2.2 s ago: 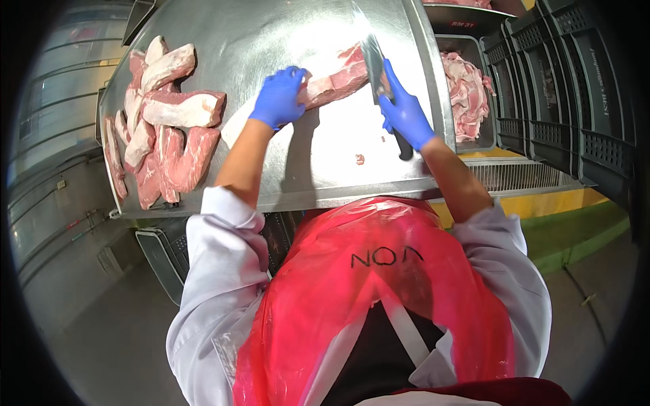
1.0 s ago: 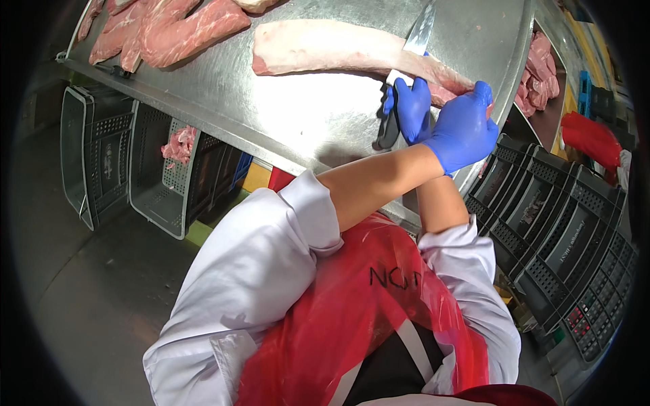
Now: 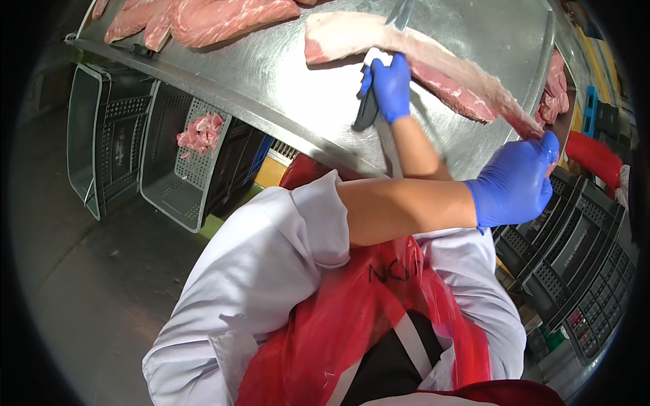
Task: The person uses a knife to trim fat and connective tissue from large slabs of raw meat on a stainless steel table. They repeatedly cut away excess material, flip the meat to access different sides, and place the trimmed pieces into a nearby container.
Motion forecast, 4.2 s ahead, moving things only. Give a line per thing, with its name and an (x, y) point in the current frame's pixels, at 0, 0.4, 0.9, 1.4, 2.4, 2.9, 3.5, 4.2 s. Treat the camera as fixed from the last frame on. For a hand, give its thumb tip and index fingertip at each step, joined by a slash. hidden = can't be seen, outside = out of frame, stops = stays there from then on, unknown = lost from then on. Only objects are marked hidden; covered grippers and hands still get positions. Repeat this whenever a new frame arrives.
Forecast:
black-handled butcher knife: (381, 56) (348, 48) (300, 71) (271, 53) (428, 131) (435, 156) (416, 160) (408, 151)
long strip of fat and meat: (457, 71) (444, 71) (415, 82) (510, 235) (329, 114) (471, 33) (376, 116) (413, 120)
left hand: (542, 173)/(544, 154) (538, 204)/(546, 178) (542, 266)/(552, 256) (626, 252)/(632, 220) (407, 151)/(409, 148) (454, 32)/(456, 23) (367, 123)/(366, 96) (380, 101)/(381, 95)
right hand: (373, 65)/(382, 47) (337, 56)/(346, 43) (291, 89)/(315, 64) (292, 114)/(298, 72) (433, 161)/(439, 132) (444, 179)/(448, 150) (426, 190)/(436, 157) (421, 180)/(419, 145)

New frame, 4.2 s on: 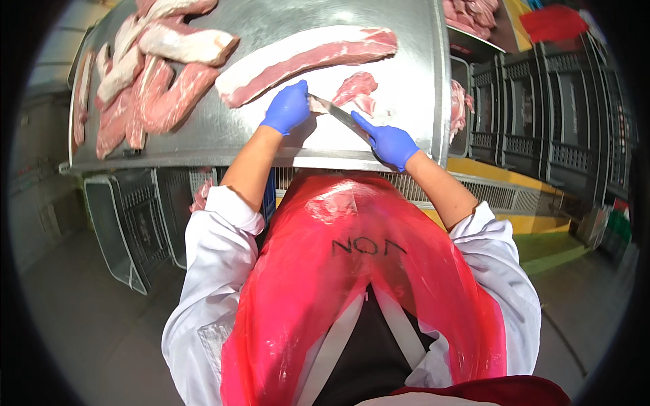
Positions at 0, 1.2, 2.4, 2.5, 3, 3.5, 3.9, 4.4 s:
black-handled butcher knife: (350, 123) (466, 144) (423, 90) (413, 79) (390, 67) (374, 60) (358, 51) (353, 55)
long pork loin slab: (305, 56) (305, 56) (322, 64) (319, 62) (313, 65) (315, 63) (298, 67) (303, 69)
wide strip of white fat: hidden hidden hidden hidden hidden (389, 29) (345, 34) (332, 32)
left hand: (305, 98)/(304, 94) (320, 113)/(321, 107) (388, 47)/(384, 43) (381, 40)/(379, 38) (383, 35)/(383, 35) (397, 28)/(394, 29) (414, 32)/(413, 33) (425, 27)/(425, 23)
right hand: (378, 139)/(356, 112) (456, 165)/(474, 145) (414, 105)/(434, 87) (408, 92)/(427, 73) (387, 81)/(394, 59) (368, 50)/(370, 46) (353, 68)/(353, 58) (346, 74)/(355, 60)

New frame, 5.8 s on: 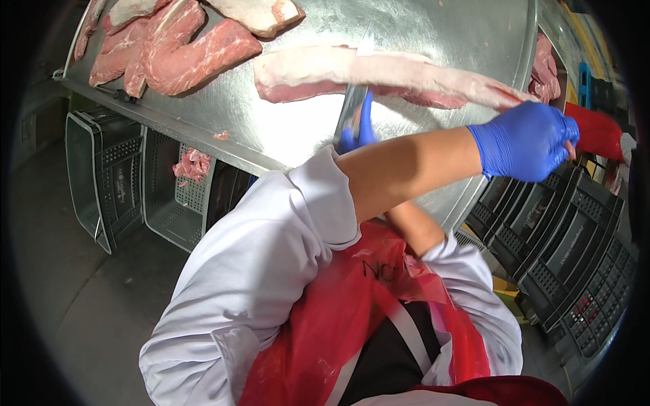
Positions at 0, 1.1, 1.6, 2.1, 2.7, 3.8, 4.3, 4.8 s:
black-handled butcher knife: (353, 105) (296, 60) (298, 103) (300, 161) (370, 179) (481, 88) (591, 288) (578, 286)
long pork loin slab: (355, 79) (355, 79) (355, 79) (355, 79) (355, 79) (355, 79) (365, 56) (362, 60)
wide strip of white fat: (421, 73) (435, 67) (538, 9) hidden (396, 106) (382, 106) (549, 223) (535, 236)
left hand: (565, 162)/(569, 156) (604, 253)/(608, 252) unknown
right hand: (352, 115)/(374, 90) (287, 75)/(293, 70) (248, 120)/(254, 102) (324, 178)/(306, 136) (382, 204)/(381, 169) (479, 83)/(501, 84) (599, 291)/(621, 268) (600, 293)/(617, 269)

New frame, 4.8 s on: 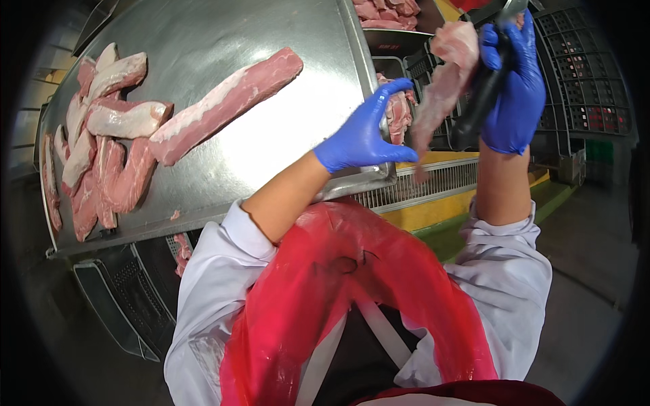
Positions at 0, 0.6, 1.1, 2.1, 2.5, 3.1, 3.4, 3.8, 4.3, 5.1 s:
black-handled butcher knife: (498, 56) (342, 172) (312, 136) (431, 184) (388, 115) (277, 65) (294, 66) (297, 73) (283, 102) (283, 118)
long pork loin slab: (225, 101) (225, 101) (225, 101) (225, 101) (225, 101) (225, 112) (232, 116) (255, 133) (238, 129) (238, 129)
wide strip of white fat: (445, 86) (292, 173) (250, 133) (402, 92) hidden hidden hidden hidden hidden hidden
thin strip of fatty membrane: hidden hidden hidden hidden hidden hidden hidden hidden (244, 77) (226, 90)
left hand: (413, 153)/(407, 85) (280, 168)/(282, 171) (233, 129)/(237, 129) (325, 115)/(318, 104) (189, 169)/(186, 176) (161, 191)/(150, 181) (211, 149)/(200, 135) (269, 82)/(266, 79) (246, 78)/(246, 76) (223, 70)/(225, 71)
right hand: (514, 23)/outside (359, 182)/(343, 154) (338, 148)/(313, 124) (423, 206)/(440, 186) (388, 145)/(398, 118) (272, 72)/(288, 48) (288, 72)/(303, 50) (293, 80)/(307, 56) (291, 108)/(277, 87) (297, 121)/(275, 105)

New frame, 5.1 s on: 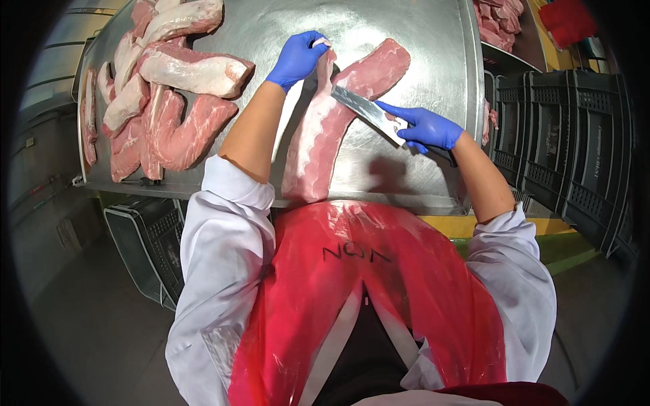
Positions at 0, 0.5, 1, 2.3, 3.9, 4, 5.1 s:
black-handled butcher knife: (386, 122) (347, 116) (351, 135) (314, 149) (405, 184) (407, 179) (363, 135)
thin strip of fatty membrane: (325, 69) (315, 71) (294, 84) (286, 136) (548, 118) (538, 121) hidden
left hand: (326, 45)/(327, 46) (317, 37)/(320, 36) (264, 35)/(271, 31) (284, 143)/(280, 124) (543, 67)/(543, 74) (520, 57)/(520, 63) (275, 171)/(266, 159)
right hand: (401, 132)/(379, 104) (357, 116)/(331, 89) (370, 140)/(339, 117) (318, 157)/(297, 132) (404, 195)/(408, 160) (408, 192)/(414, 159) (365, 147)/(370, 111)

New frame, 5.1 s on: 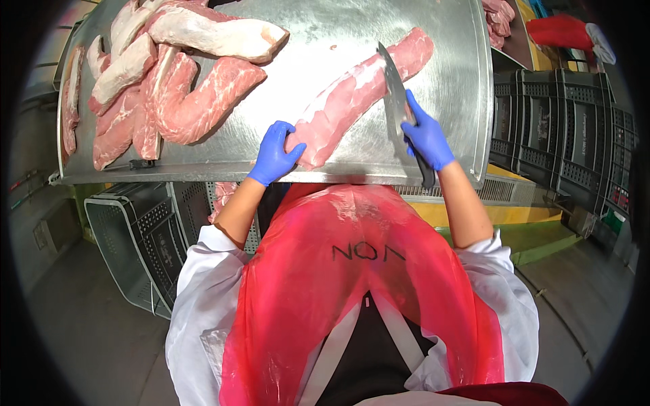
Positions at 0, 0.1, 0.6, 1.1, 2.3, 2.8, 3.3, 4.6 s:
black-handled butcher knife: (400, 110) (394, 85) (405, 168) (376, 84) (358, 122) (380, 168) (382, 146) (423, 91)
long pork loin slab: (352, 93) (354, 94) (359, 97) (354, 97) (354, 97) (354, 97) (354, 97) (365, 85)
thin pink meat trimming: hidden hidden hidden (359, 61) (350, 67) (286, 86) (210, 224) hidden
left hand: (303, 146)/(293, 132) (307, 146)/(296, 132) (332, 125)/(319, 120) (360, 61)/(348, 64) (351, 38)/(357, 34) (258, 71)/(263, 58) (171, 251)/(168, 249) (401, 33)/(397, 36)
right hand: (404, 120)/(406, 88) (398, 102)/(400, 74) (415, 181)/(418, 145) (379, 97)/(388, 68) (363, 130)/(361, 96) (393, 173)/(371, 143) (400, 155)/(382, 126) (423, 89)/(422, 66)

